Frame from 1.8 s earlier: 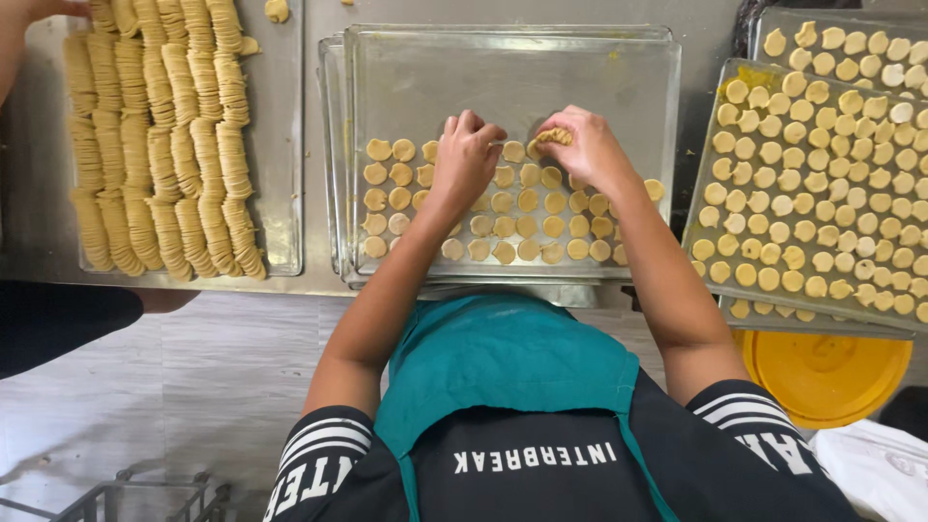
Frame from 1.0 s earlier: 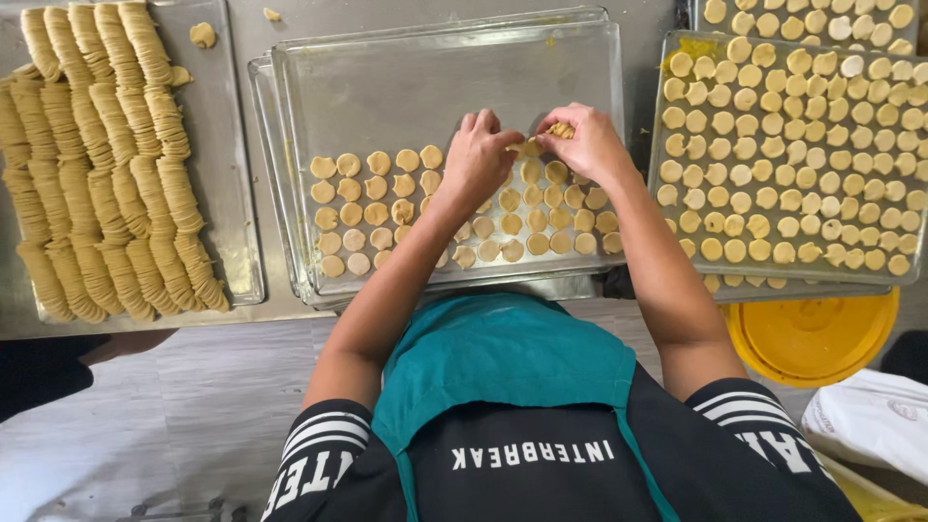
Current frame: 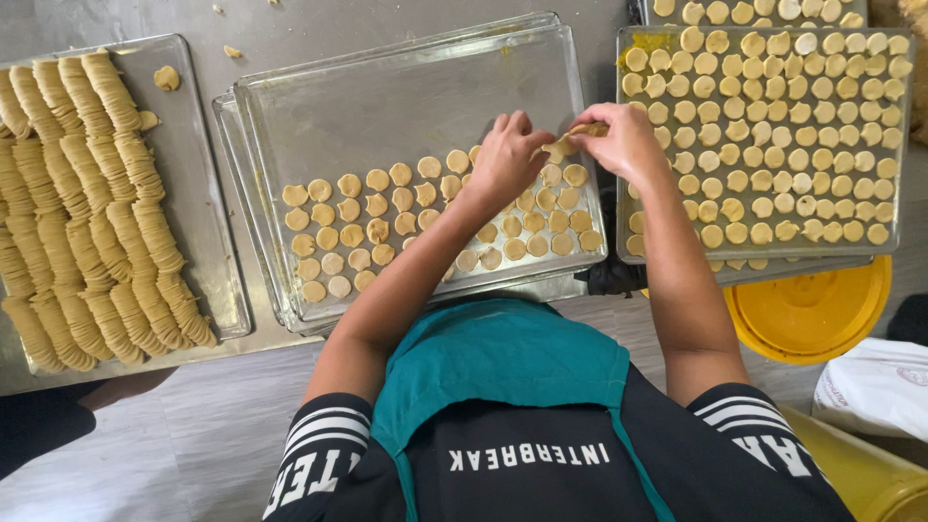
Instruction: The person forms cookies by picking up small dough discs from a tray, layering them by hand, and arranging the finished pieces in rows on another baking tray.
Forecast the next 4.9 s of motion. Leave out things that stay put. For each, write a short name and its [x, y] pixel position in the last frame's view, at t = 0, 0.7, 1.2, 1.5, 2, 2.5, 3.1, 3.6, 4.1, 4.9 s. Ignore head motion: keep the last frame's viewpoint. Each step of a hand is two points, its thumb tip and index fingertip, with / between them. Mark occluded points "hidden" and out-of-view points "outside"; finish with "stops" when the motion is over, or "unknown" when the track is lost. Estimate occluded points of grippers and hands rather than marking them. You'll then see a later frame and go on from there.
stack of dough discs: [584, 132] [494, 122] [359, 142] [347, 142] [369, 139] [413, 126] hidden hidden hidden hidden
stack of dough discs: [184, 310] [184, 310] [184, 310] [184, 310] [184, 310] [184, 310] [184, 310] [174, 332] [175, 326] [431, 163]
left hand: [545, 157]/[551, 141] [475, 117]/[471, 102] [325, 152]/[318, 144] [316, 150]/[306, 136] [353, 152]/[349, 133] [383, 146]/[381, 133] [300, 256]/[294, 245] [191, 410]/[184, 403] [162, 358]/[157, 348] [418, 174]/[419, 161]
right hand: [573, 141]/[575, 127] [505, 113]/[489, 102] [361, 145]/[348, 128] [345, 145]/[337, 123] [370, 137]/[368, 124] [419, 129]/[400, 116] [284, 188]/[272, 177] [237, 348]/[182, 310] [223, 316]/[198, 296] [439, 162]/[433, 146]

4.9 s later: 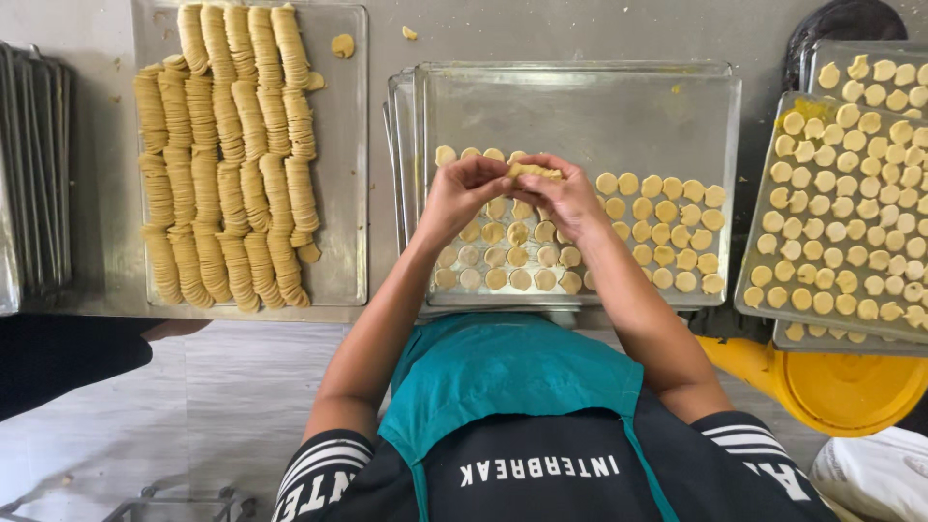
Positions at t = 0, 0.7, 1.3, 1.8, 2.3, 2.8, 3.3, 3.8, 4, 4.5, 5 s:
stack of dough discs: [534, 173] [649, 122] [670, 122] [691, 113] [726, 112] [743, 118] [729, 129] [748, 112] [734, 116] [747, 113] [777, 108]
left hand: [505, 183]/[506, 171] [577, 114]/[568, 105] [598, 135]/[603, 127] [638, 133]/[640, 129] [672, 139]/[683, 127] [694, 134]/[694, 122] [682, 130]/[692, 129] [690, 121]/[703, 114] [671, 121]/[695, 110] [676, 128]/[683, 123] [633, 154]/[647, 144]
right hand: [524, 174]/[519, 159] [630, 128]/[629, 116] [647, 130]/[658, 117] [664, 119]/[671, 110] [696, 118]/[706, 112] [738, 98]/[735, 94] [715, 137]/[724, 122] [722, 122]/[729, 111] [714, 128]/[722, 114] [727, 120]/[733, 98] [768, 100]/[791, 82]

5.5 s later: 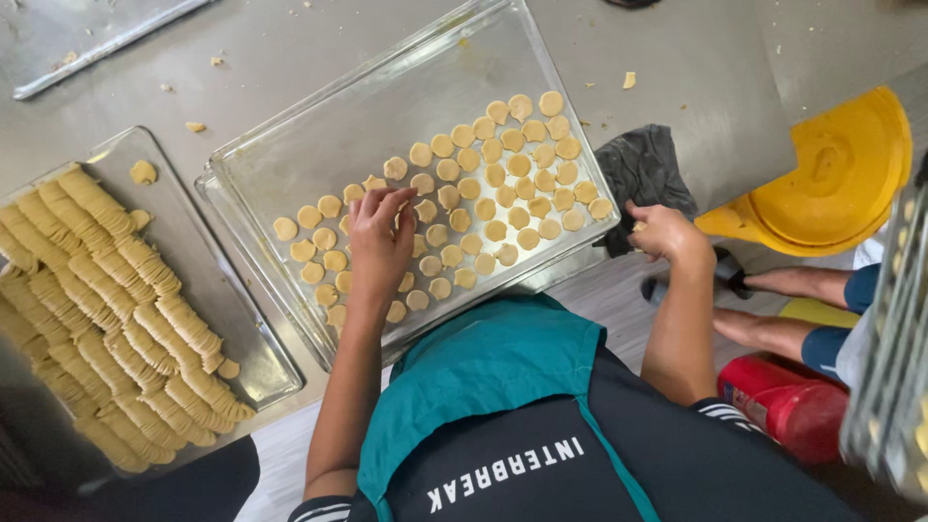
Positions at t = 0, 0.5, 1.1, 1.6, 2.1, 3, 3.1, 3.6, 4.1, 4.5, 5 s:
stack of dough discs: [639, 228] [664, 39] outside [388, 142] [326, 169] [303, 134] [306, 116] [355, 123] [329, 129] [340, 122] [393, 107]
left hand: [407, 209]/[412, 193] [443, 191]/[446, 174] [416, 238]/[414, 223] [393, 239]/[390, 225] [329, 204]/[316, 190] [307, 174]/[296, 166] [305, 169]/[298, 155] [342, 174]/[336, 168] [337, 193]/[328, 185] [345, 183]/[329, 176] [368, 136]/[355, 131]
right hand: [637, 240]/[629, 204] [663, 57]/[648, 8] outside [387, 134]/[368, 136] [329, 173]/[315, 165] [298, 146]/[286, 134] [298, 135]/[293, 119] [352, 129]/[345, 120] [329, 147]/[324, 129] [330, 123]/[330, 112] [388, 106]/[374, 102]

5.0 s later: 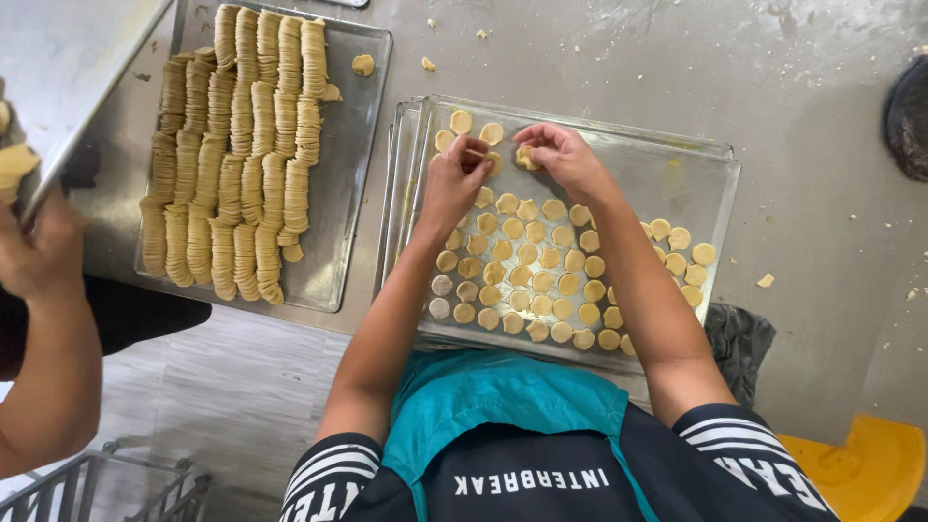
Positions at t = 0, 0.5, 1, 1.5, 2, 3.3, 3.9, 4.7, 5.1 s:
stack of dough discs: [268, 265] [268, 265] [268, 265] [268, 265] [268, 265] [269, 237] [505, 222] [547, 147] [571, 144]
left hand: [491, 161]/[484, 149] [501, 171]/[499, 154] [502, 170]/[500, 154] [512, 177]/[507, 171] [450, 220]/[452, 209] [330, 304]/[314, 286] [483, 215]/[483, 210] [520, 166]/[524, 141] [528, 160]/[534, 146]
right hand: [524, 152]/[516, 141] [517, 156]/[523, 138] [529, 133]/[532, 118] [540, 146]/[535, 128] [511, 188]/[506, 176] [292, 223]/[290, 213] [502, 218]/[494, 203] [540, 155]/[540, 135] [559, 145]/[560, 132]

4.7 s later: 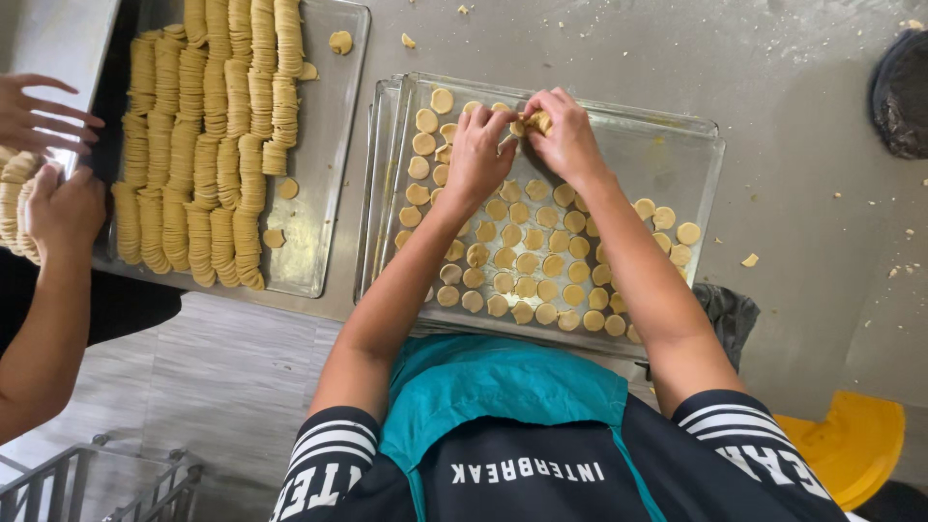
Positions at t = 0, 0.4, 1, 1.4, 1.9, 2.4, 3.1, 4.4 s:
stack of dough discs: [538, 123] [563, 119] [564, 137] [538, 147] [581, 132] [575, 154] [532, 169] [601, 129]
left hand: [510, 144]/[515, 117] [518, 138]/[524, 123] [518, 176]/[521, 167] [515, 175]/[521, 153] [524, 161]/[526, 143] [528, 167]/[537, 157] [512, 178]/[515, 162] [560, 169]/[562, 164]
right hand: [530, 132]/[531, 112] [551, 121]/[551, 108] [546, 136]/[550, 133] [535, 149]/[536, 134] [570, 127]/[573, 120] [576, 138]/[573, 135] [534, 173]/[534, 152] [583, 132]/[596, 113]

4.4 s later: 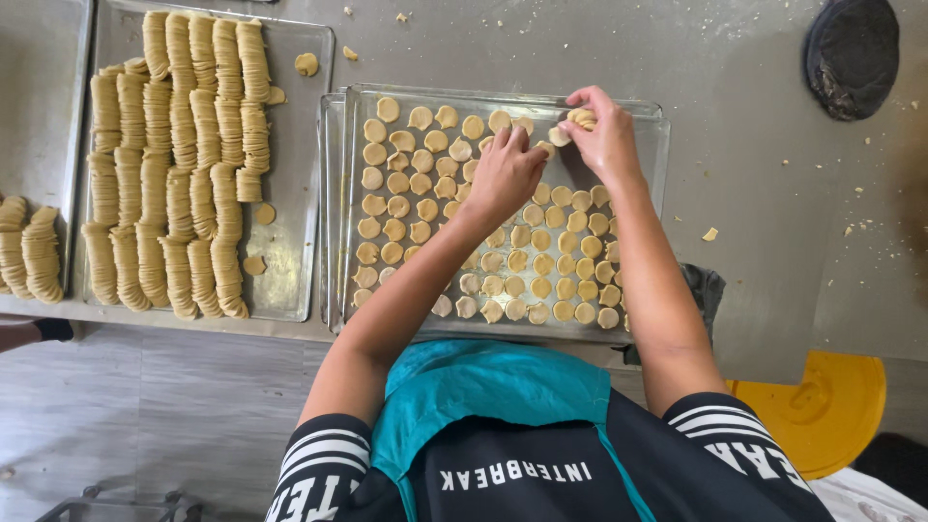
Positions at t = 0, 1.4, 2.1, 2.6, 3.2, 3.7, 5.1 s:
stack of dough discs: [580, 119] [595, 150] [578, 164] [594, 151] hidden hidden hidden
stack of dough discs: [228, 278] [228, 278] [228, 278] [228, 278] [228, 278] [218, 320] [385, 271]
left hand: [543, 163]/[544, 157] [541, 166]/[567, 158] [544, 176]/[549, 163] [560, 186]/[568, 176] [414, 257]/[416, 245] [254, 364]/[247, 355] [377, 251]/[378, 241]
right hand: [562, 124]/[573, 104] [584, 142]/[585, 127] [573, 167]/[576, 145] [596, 148]/[602, 118] [534, 147]/[532, 128] [260, 343]/[227, 292] [408, 250]/[394, 228]

